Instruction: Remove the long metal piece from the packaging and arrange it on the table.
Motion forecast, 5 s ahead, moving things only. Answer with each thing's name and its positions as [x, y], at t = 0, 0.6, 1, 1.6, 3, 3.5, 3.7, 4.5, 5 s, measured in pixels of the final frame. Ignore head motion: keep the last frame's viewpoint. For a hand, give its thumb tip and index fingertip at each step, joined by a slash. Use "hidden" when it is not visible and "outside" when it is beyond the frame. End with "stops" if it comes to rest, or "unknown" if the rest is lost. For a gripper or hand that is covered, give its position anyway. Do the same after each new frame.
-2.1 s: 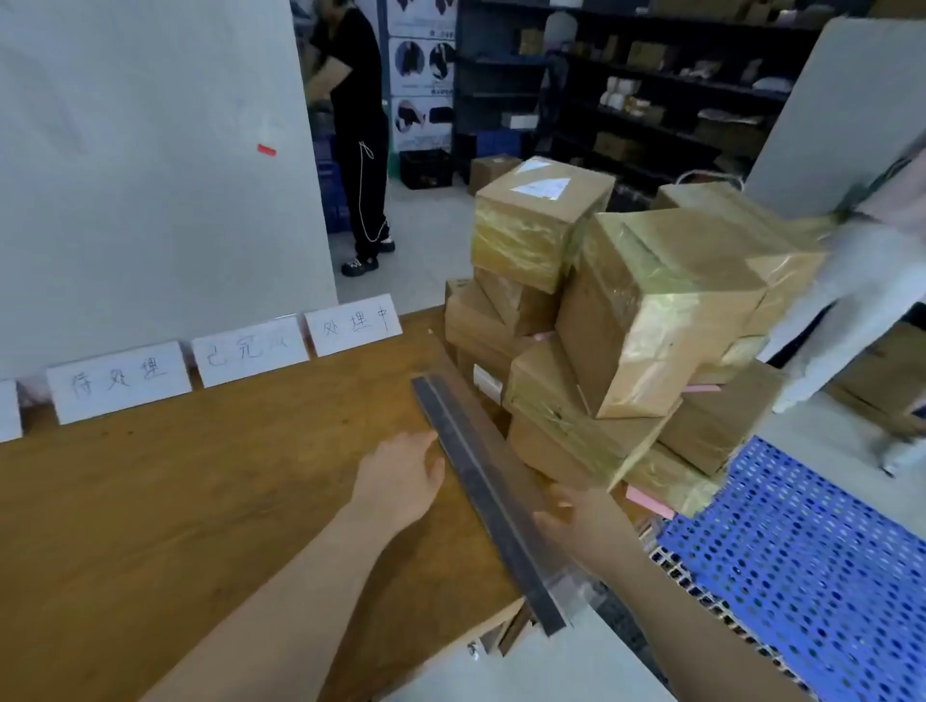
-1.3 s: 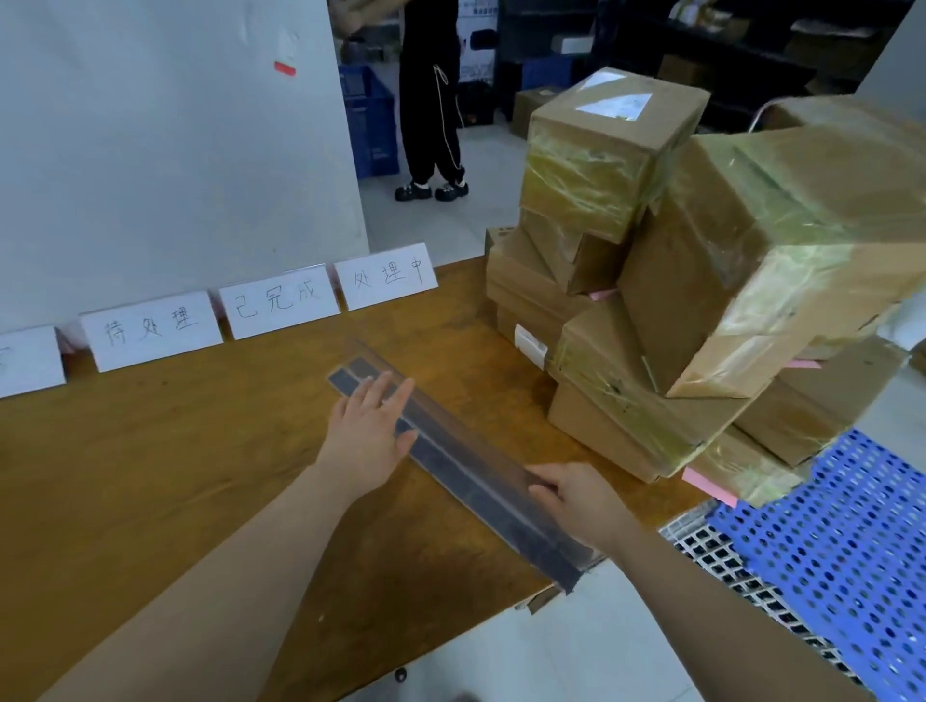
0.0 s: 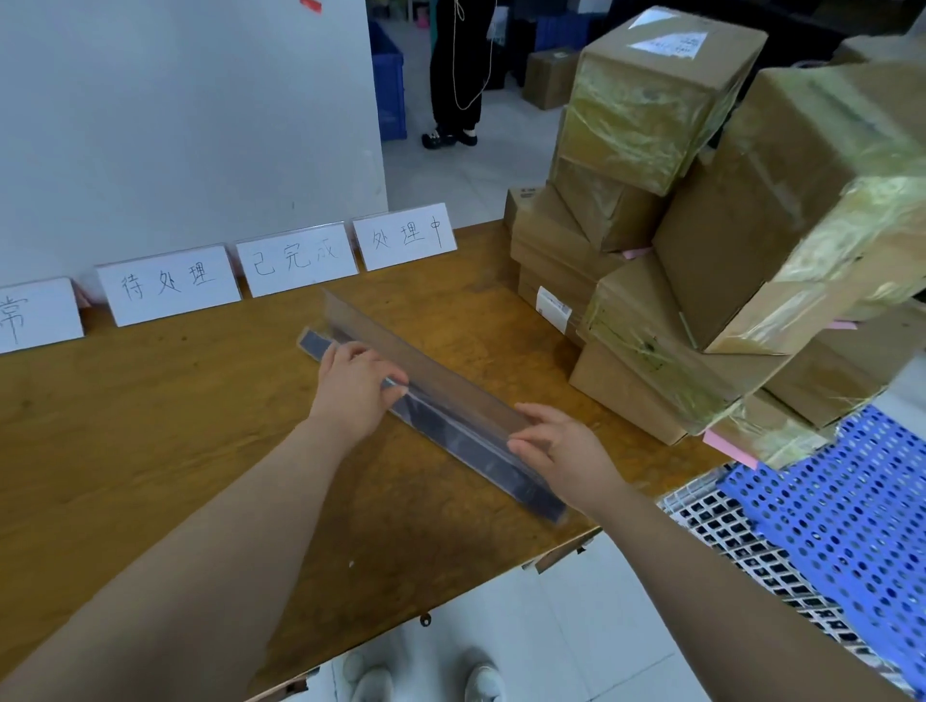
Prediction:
clear divider with dark metal strip: [431, 412] [328, 459] [111, 542] outside outside outside outside outside outside
left hand: [403, 381]/[406, 376] [328, 404]/[321, 406] [114, 461]/[86, 475] outside outside outside outside outside outside
right hand: [513, 442]/[505, 441] [464, 406]/[453, 401] [279, 398]/[283, 393] outside/[53, 399] outside outside outside outside outside

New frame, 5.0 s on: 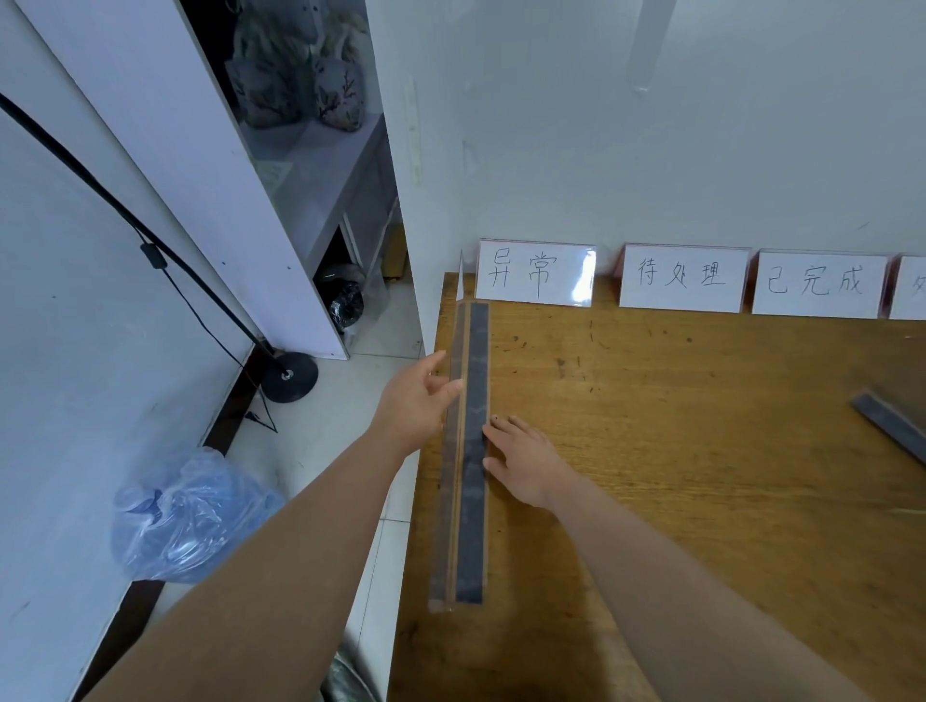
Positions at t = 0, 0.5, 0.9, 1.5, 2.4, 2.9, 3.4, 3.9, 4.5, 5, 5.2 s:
clear divider with dark metal strip: [469, 443] [480, 427] stops
clear divider with dark metal strip: [894, 420] [894, 420] [894, 420] [894, 420] [864, 505] [878, 510] [718, 496] [677, 493] [624, 487] [609, 476] [606, 470]
left hand: [459, 378]/[440, 342] [467, 366]/[442, 323] [611, 365]/[593, 308] outside outside outside [912, 458]/[874, 418] [776, 473]/[738, 410] [674, 499]/[658, 481] [638, 485]/[632, 470] [628, 471]/[624, 453]
right hand: [485, 452]/[484, 417] [517, 431]/[520, 389] [729, 449]/[732, 398] outside outside outside outside [866, 522]/[843, 512] [762, 507]/[740, 492] [714, 481]/[694, 465] [699, 463]/[680, 449]

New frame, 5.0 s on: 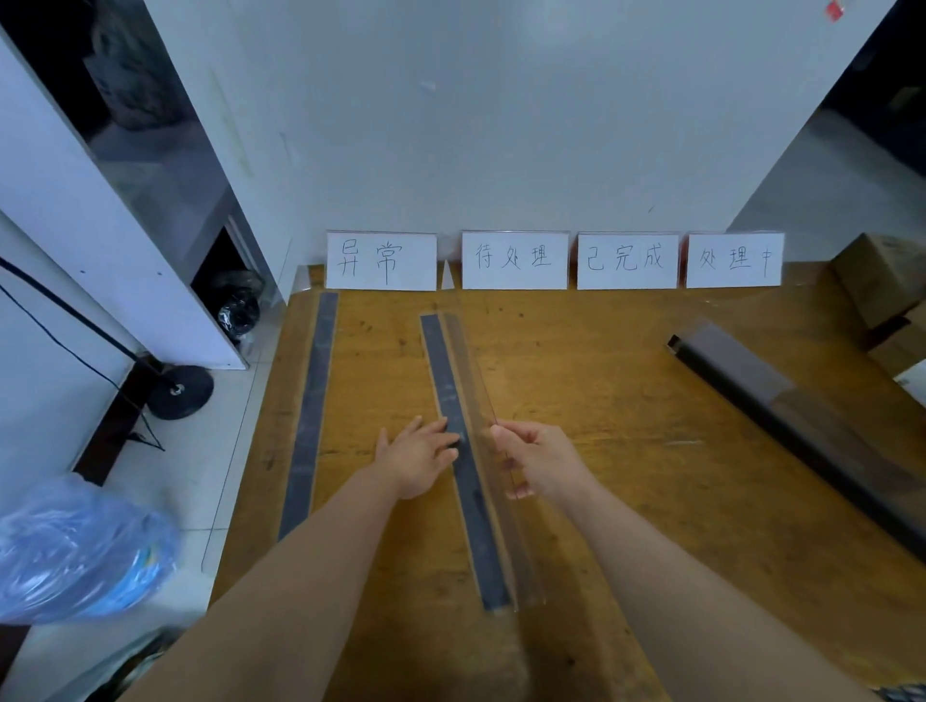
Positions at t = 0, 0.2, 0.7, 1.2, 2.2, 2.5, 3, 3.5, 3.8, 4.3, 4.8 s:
clear divider with dark metal strip: [469, 449] [463, 441] [447, 429] [443, 425] stops
clear divider with dark metal strip: [810, 441] [810, 441] [810, 441] [810, 441] [810, 441] [810, 441] [810, 441] [810, 441] [789, 437] [779, 462] [822, 456]
left hand: [455, 445]/[460, 434] [450, 433]/[455, 420] [436, 431]/[444, 403] [435, 442]/[440, 395] [436, 440]/[440, 393] [436, 432]/[437, 387] [522, 309]/[521, 279] [810, 400]/[770, 372] [832, 425]/[770, 387] [790, 464]/[747, 414] [815, 455]/[768, 420]
right hand: [492, 427]/[486, 417] [481, 413]/[475, 404] [460, 401]/[457, 391] [456, 398]/[455, 387] [456, 397]/[456, 387] [461, 393]/[463, 386] [640, 394]/[639, 382] outside/[915, 465] outside/[924, 480] [918, 517]/outside outside

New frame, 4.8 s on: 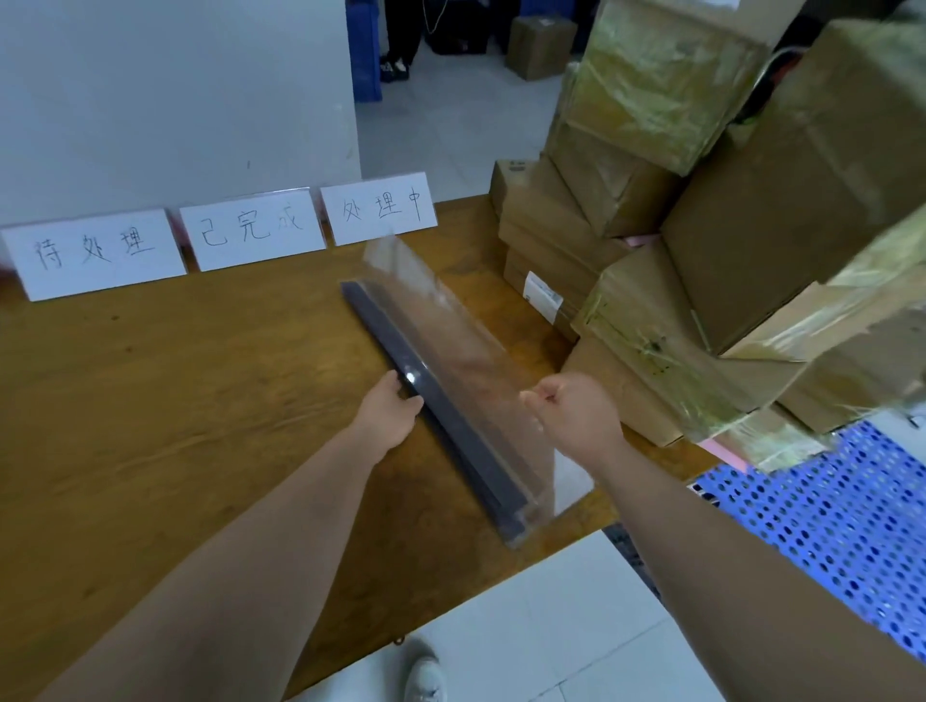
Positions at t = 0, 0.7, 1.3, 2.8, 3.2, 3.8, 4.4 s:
clear divider with dark metal strip: [449, 391] [434, 396] [389, 377] [177, 428] [180, 424] [186, 421] [192, 418]
left hand: [416, 396]/[388, 371] [389, 395]/[373, 376] [336, 387]/[322, 364] outside outside outside outside
right hand: [520, 390]/[524, 413] [497, 385]/[489, 380] [446, 386]/[435, 395] [197, 448]/[176, 488] [194, 445]/[177, 480] [193, 445]/[184, 465] [207, 443]/[201, 453]

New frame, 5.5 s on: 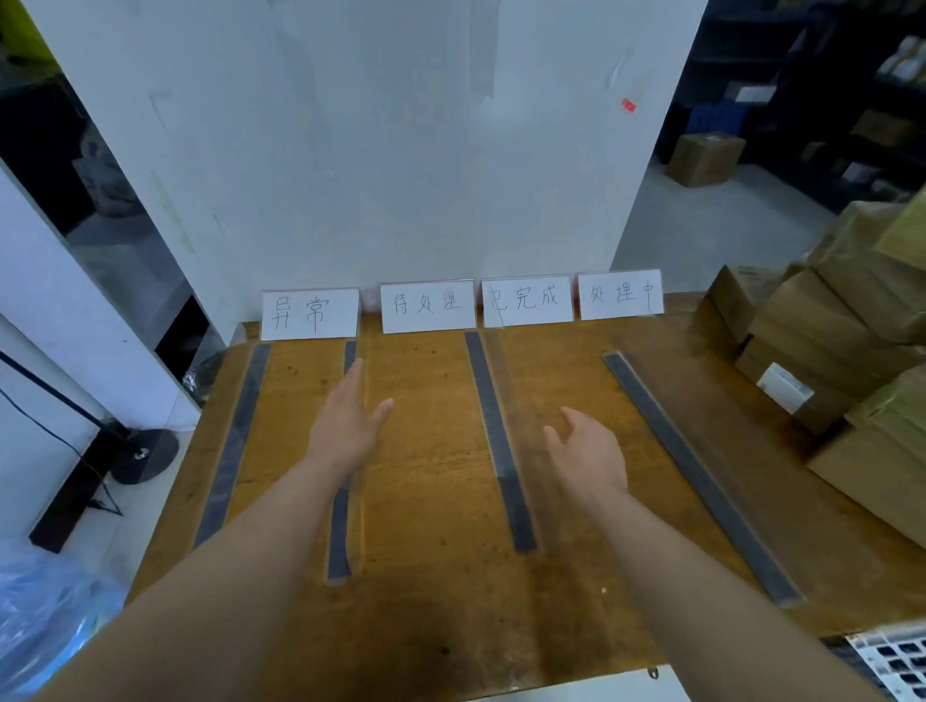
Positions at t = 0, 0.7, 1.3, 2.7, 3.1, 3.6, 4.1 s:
clear divider with dark metal strip: [702, 466] [702, 466] [714, 464] [638, 426] stops
left hand: [392, 399]/[356, 355] [644, 396]/[615, 360] [623, 411]/[588, 385] [538, 422]/[518, 391] [538, 422]/[517, 389] [539, 420]/[516, 386] [626, 384]/[591, 350]
right hand: [548, 422]/[569, 400] [778, 451]/[791, 423] [788, 445]/[776, 459] [693, 408]/[682, 422] [685, 408]/[675, 419] [683, 408]/[682, 412] [750, 407]/[750, 397]

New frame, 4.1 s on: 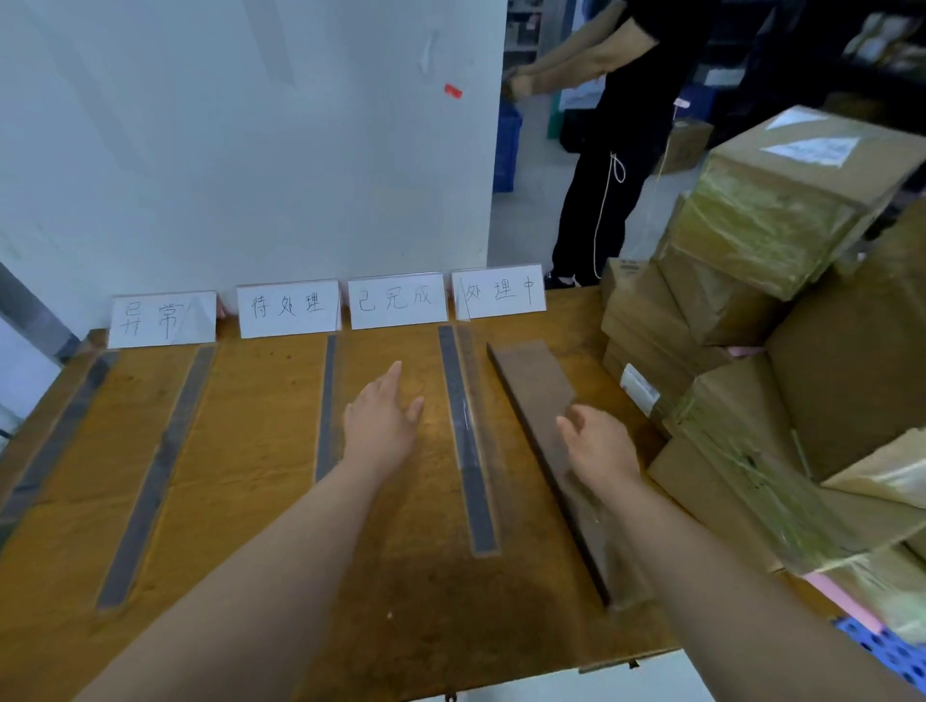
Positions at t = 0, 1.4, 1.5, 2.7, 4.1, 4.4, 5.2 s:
clear divider with dark metal strip: [564, 463] [574, 475] [574, 476] [589, 469] [620, 431] [617, 427] [609, 421]
left hand: [420, 394]/[392, 358] [515, 442]/[478, 405] [518, 443]/[480, 403] [558, 500]/[544, 484] [506, 429]/[511, 406] stops
right hand: [560, 415]/[573, 404] [600, 551]/[630, 530] [599, 551]/[627, 532] [653, 531]/[660, 541] [662, 468]/[643, 442] [656, 464]/[643, 445] [648, 433]/[649, 402]

